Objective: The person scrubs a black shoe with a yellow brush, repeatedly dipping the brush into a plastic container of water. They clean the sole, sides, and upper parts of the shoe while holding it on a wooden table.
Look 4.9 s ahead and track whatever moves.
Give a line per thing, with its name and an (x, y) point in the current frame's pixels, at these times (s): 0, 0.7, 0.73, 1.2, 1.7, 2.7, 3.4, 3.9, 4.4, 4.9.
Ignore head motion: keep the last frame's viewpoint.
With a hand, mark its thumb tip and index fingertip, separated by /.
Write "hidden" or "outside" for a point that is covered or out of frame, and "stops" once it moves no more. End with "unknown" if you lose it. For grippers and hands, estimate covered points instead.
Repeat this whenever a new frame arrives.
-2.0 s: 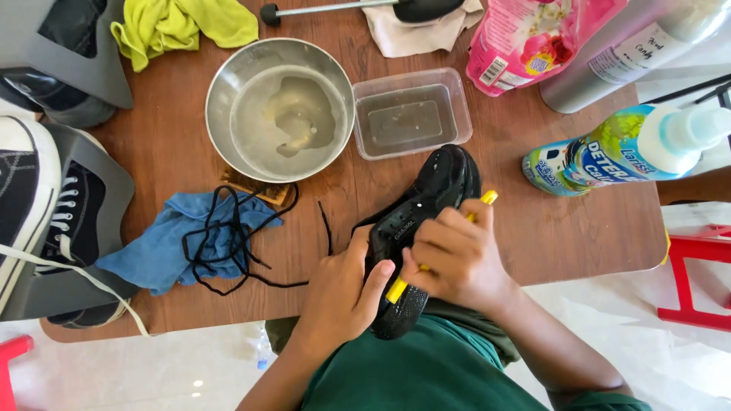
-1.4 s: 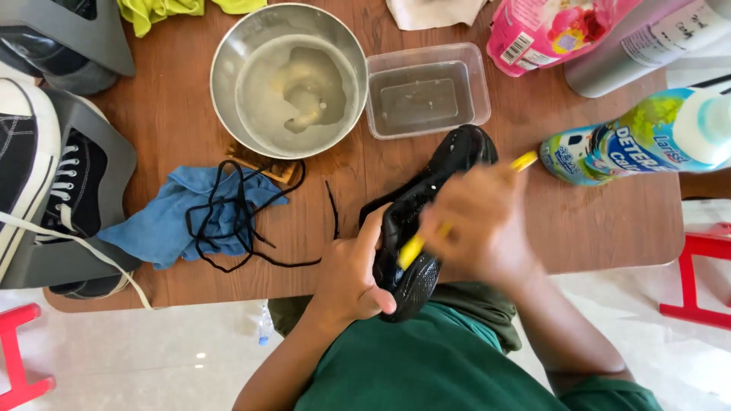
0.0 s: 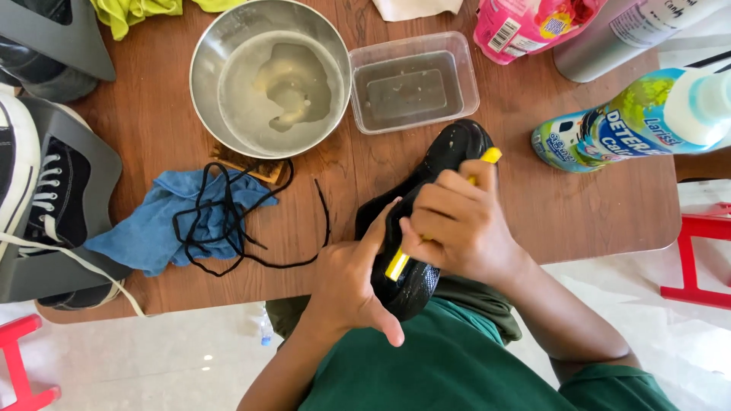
black shoe without laces: (420, 215) (417, 219) (417, 221) (419, 217) (425, 216) (432, 212) (412, 212) (418, 209) (424, 211) (404, 193)
yellow brush: (442, 215) (476, 195) (490, 182) (502, 174) (455, 263) (479, 225) (522, 187) (499, 193) (492, 197) (471, 199)
left hand: (400, 343)/(394, 204) (434, 287)/(392, 205) (432, 286)/(392, 208) (385, 249)/(391, 216) (378, 247)/(391, 216) (399, 263)/(402, 224) (393, 259)/(423, 243) (378, 251)/(401, 238) (374, 218)/(389, 224) (377, 228)/(395, 202)
right hand: (411, 204)/(433, 227) (439, 176)/(457, 207) (452, 164)/(464, 193) (453, 165)/(467, 191) (410, 260)/(427, 281) (466, 203)/(466, 229) (490, 175)/(503, 198) (480, 166)/(494, 198) (484, 180)/(478, 191) (465, 199)/(460, 202)

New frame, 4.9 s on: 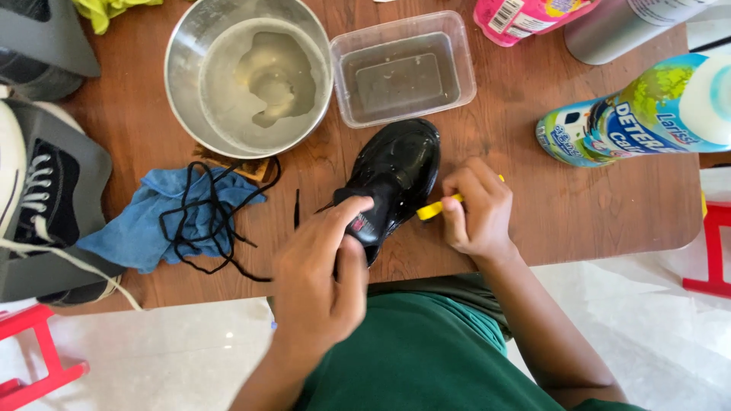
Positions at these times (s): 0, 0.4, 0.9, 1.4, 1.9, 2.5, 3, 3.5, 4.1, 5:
black shoe without laces: (379, 196) (379, 231) (379, 230) (385, 167) (374, 141) (377, 142) (377, 137) (373, 155) (371, 172) (372, 185)
yellow brush: (460, 198) (507, 198) (478, 187) (454, 106) (439, 92) (441, 89) (448, 86) (441, 65) (450, 125) (421, 177)
left hand: (349, 234)/(369, 206) (391, 244)/(380, 213) (392, 227)/(382, 183) (411, 177)/(393, 142) (396, 141)/(392, 122) (393, 158)/(370, 156) (380, 130)/(386, 161) (387, 178)/(373, 196) (362, 174)/(385, 167) (345, 180)/(384, 177)
right hand: (451, 199)/(451, 199) (494, 201)/(497, 193) (483, 187)/(489, 175) (449, 112)/(452, 104) (449, 101)/(443, 83) (449, 102)/(444, 83) (461, 98)/(458, 84) (480, 84)/(448, 60) (435, 97)/(471, 127) (404, 167)/(437, 186)

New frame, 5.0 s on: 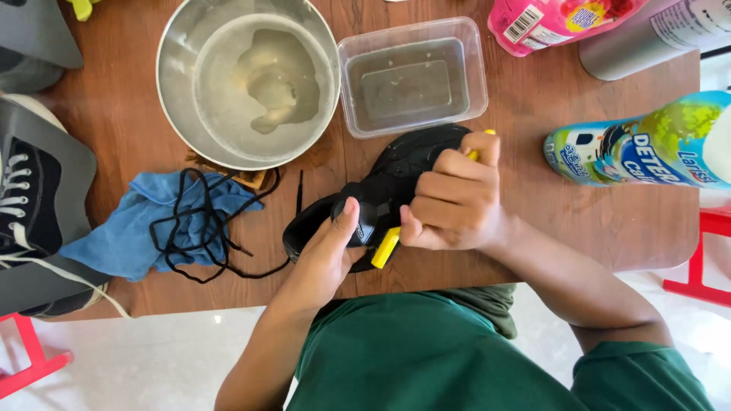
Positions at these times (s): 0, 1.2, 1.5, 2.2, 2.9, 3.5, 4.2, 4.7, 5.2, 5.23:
yellow brush: (434, 199) (468, 161) (477, 148) (455, 170) (422, 195) (417, 201) (442, 187) (474, 150) (461, 146) (461, 144)
left hand: (355, 199)/(393, 193) (350, 208)/(390, 207) (354, 206)/(395, 206) (364, 210)/(406, 214) (339, 216)/(380, 208) (353, 225)/(386, 225) (359, 233)/(384, 210) (359, 244)/(374, 216) stops
right hand: (418, 189)/(450, 208) (442, 160)/(472, 176) (448, 147)/(479, 166) (425, 164)/(457, 188) (399, 182)/(430, 204) (392, 192)/(424, 213) (415, 166)/(452, 194) (440, 144)/(470, 171) (422, 143)/(452, 171) (425, 140)/(458, 169)

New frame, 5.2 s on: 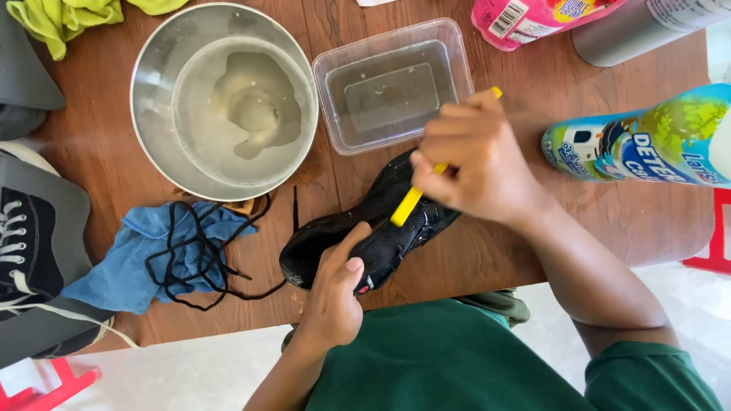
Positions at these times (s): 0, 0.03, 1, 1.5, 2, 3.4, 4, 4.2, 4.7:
black shoe without laces: (373, 226) (374, 227) (370, 224) (370, 222) (376, 223) (394, 303) (393, 354) (397, 289) (377, 269)
yellow brush: (445, 158) (445, 156) (426, 172) (422, 192) (463, 159) (430, 365) (506, 357) (461, 272) (420, 180)
left hand: (346, 263)/(364, 230) (346, 262)/(365, 228) (407, 257)/(384, 254) (392, 262)/(380, 258) (397, 251)/(382, 254) (426, 283)/(418, 260) (360, 356)/(333, 348) (328, 292)/(311, 308) (322, 245)/(325, 246)
right hand: (404, 159)/(439, 183) (406, 155)/(445, 182) (390, 180)/(425, 197) (391, 191)/(432, 210) (424, 160)/(461, 182) outside/(388, 332) outside/(484, 343) (429, 324)/(448, 271) (431, 190)/(425, 173)

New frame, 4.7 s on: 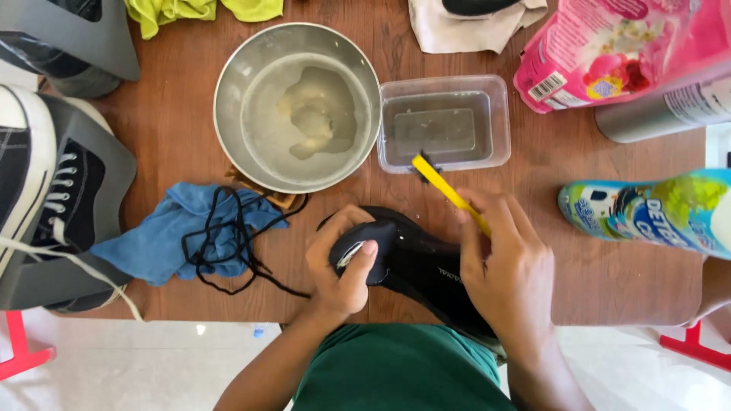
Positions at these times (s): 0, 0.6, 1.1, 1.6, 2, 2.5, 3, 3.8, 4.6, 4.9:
black shoe without laces: (413, 272) (427, 202) (436, 194) (433, 202) (428, 213) (422, 259) (432, 284) stops
yellow brush: (459, 201) (470, 146) (467, 154) (480, 145) (466, 149) (482, 151) (425, 194) (430, 202) (450, 169) (433, 188)
left hand: (371, 241)/(366, 245) (385, 182)/(401, 159) (395, 170)/(399, 164) (387, 182)/(392, 174) (375, 191)/(386, 169) (322, 193)/(388, 202) (374, 202)/(407, 193) (392, 227)/(402, 208) (362, 194)/(413, 193) (354, 192)/(411, 195)
right hand: (468, 211)/(464, 196) (475, 153)/(474, 146) (469, 157)/(464, 143) (492, 149)/(492, 148) (469, 156)/(469, 149) (440, 156)/(475, 170) (389, 193)/(428, 211) (391, 211)/(432, 218) (408, 182)/(444, 195) (395, 192)/(427, 208)

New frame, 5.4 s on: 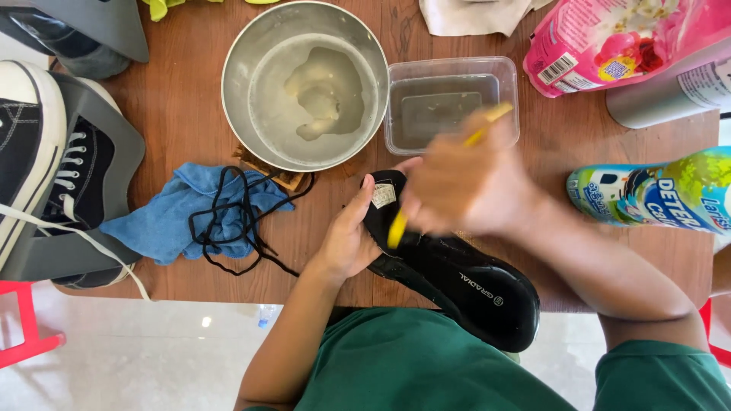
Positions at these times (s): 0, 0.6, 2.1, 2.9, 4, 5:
yellow brush: (443, 174) (450, 158) (441, 166) (430, 181) (463, 139) (481, 135)
left hand: (369, 180)/(415, 171) (367, 177)/(418, 168) (366, 173)/(417, 172) (364, 181)/(413, 173) (384, 186)/(413, 166) (391, 191)/(416, 175)
right hand: (412, 178)/(441, 192) (407, 161)/(437, 177) (404, 176)/(437, 189) (403, 174)/(436, 188) (419, 144)/(450, 154) (438, 132)/(475, 161)

